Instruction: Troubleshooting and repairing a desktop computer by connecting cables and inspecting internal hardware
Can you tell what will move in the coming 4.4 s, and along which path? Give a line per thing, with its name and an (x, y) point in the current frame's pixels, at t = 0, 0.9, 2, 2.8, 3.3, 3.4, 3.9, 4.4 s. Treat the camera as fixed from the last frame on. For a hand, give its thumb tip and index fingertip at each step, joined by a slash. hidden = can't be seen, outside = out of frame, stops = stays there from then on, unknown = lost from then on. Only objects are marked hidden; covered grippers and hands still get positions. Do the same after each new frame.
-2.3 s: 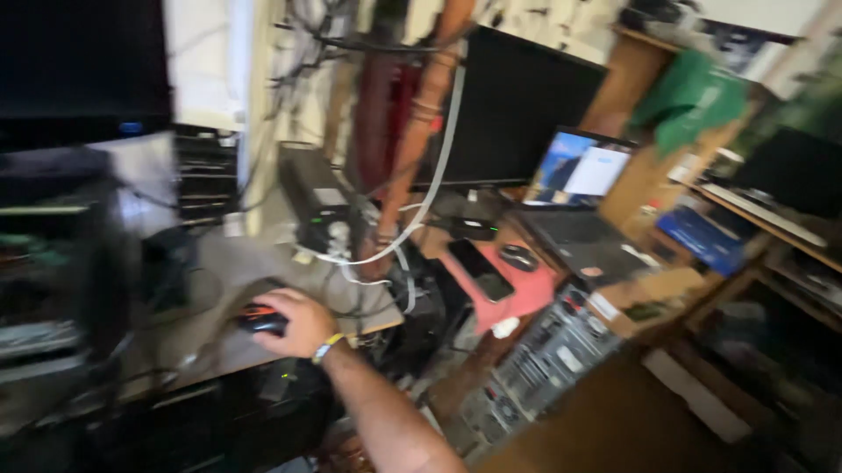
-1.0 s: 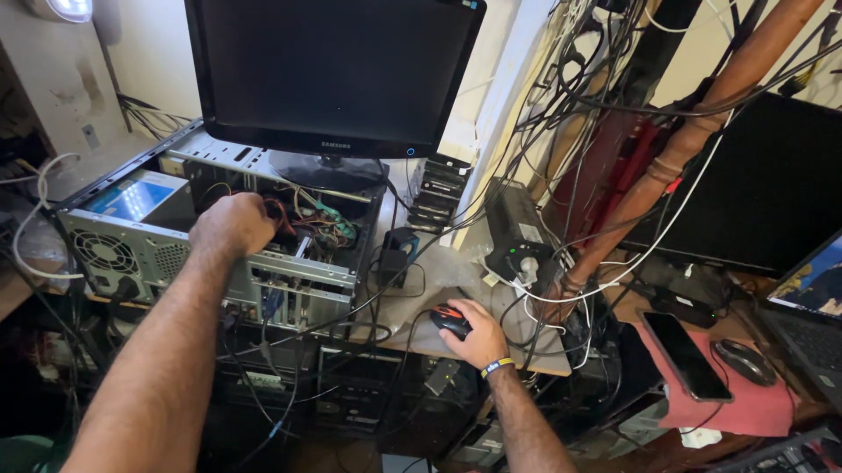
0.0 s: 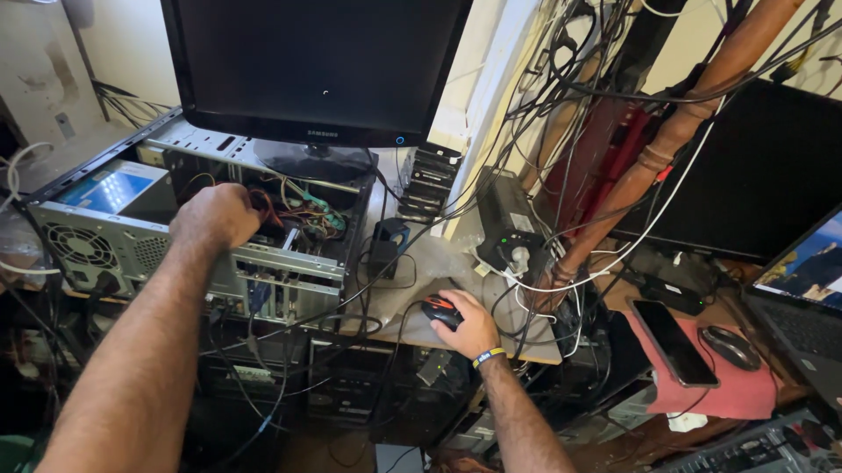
left hand: (252, 214)/(255, 214) (251, 209)/(251, 210) (244, 216)/(255, 211) (305, 168)/(290, 172) (321, 167)/(313, 191) (326, 168)/(321, 195) (335, 168)/(324, 198) (338, 165)/(324, 203)

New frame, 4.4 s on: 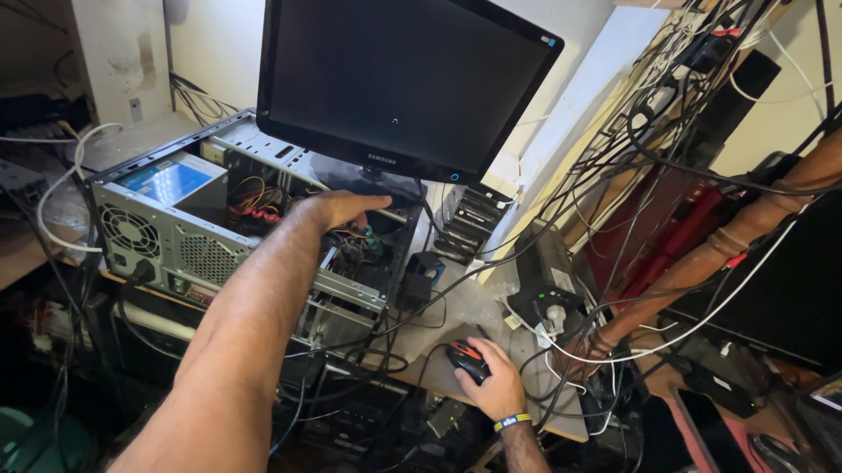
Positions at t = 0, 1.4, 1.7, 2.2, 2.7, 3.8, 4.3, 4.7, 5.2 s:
left hand: (391, 198)/(367, 231) (394, 203)/(366, 232) (395, 205)/(367, 232) (395, 206)/(366, 232) (396, 206)/(365, 231) (362, 195)/(343, 193) (367, 207)/(358, 187) (363, 205)/(357, 182) (363, 202)/(355, 179)

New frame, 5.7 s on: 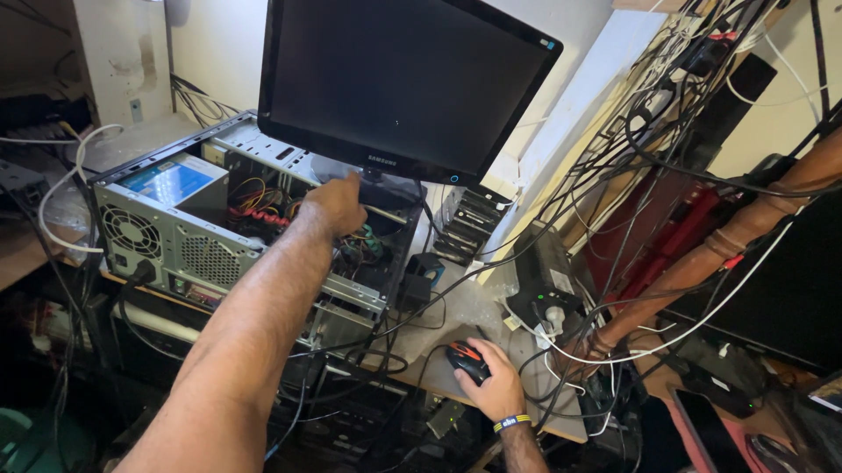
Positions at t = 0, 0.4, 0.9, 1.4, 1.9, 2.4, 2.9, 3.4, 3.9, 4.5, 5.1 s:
left hand: (358, 206)/(353, 177) (362, 203)/(353, 186) (359, 207)/(350, 179) (364, 202)/(360, 194) (332, 207)/(311, 216) (331, 231)/(320, 238) (360, 244)/(343, 256) (363, 250)/(348, 259) (371, 260)/(352, 265) (373, 259)/(351, 263) (320, 199)/(304, 214)

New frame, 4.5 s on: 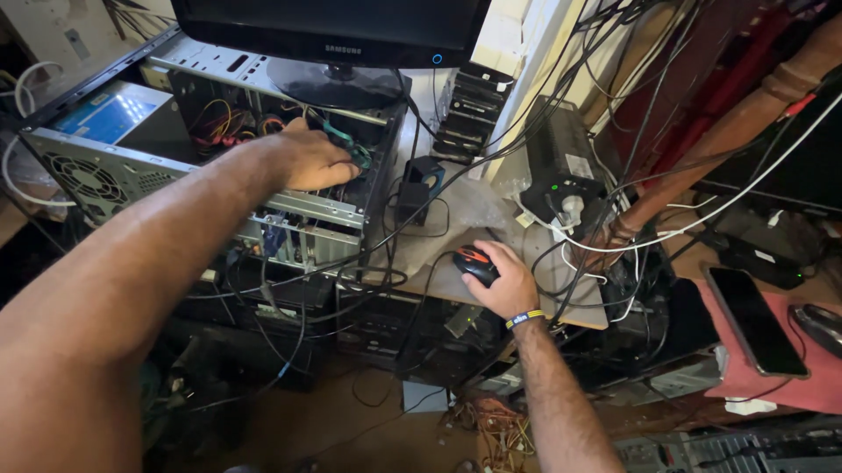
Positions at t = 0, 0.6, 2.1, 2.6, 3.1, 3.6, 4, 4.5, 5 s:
left hand: (355, 168)/(337, 177) (278, 107)/(267, 129) (363, 180)/(324, 183) (362, 181)/(320, 183) (362, 181)/(321, 185) (215, 70)/(214, 121) (218, 77)/(222, 124) (257, 119)/(218, 155) (268, 128)/(210, 159)

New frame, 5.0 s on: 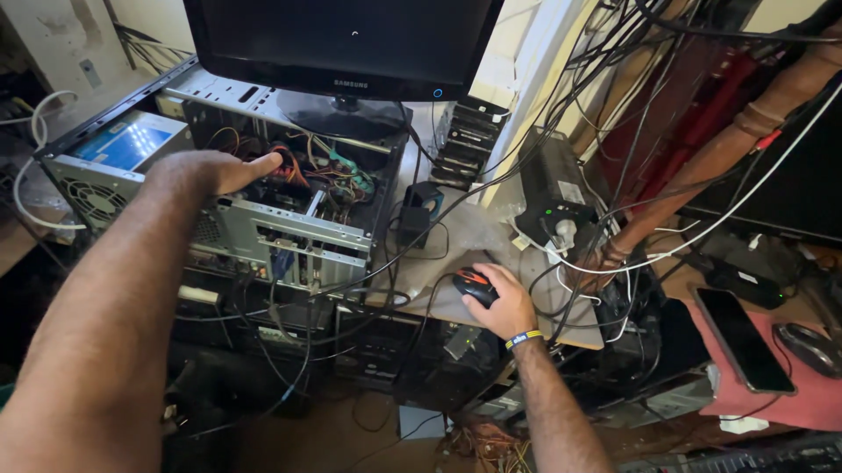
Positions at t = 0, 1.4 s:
left hand: (286, 155)/(226, 182) (260, 134)/(243, 153)

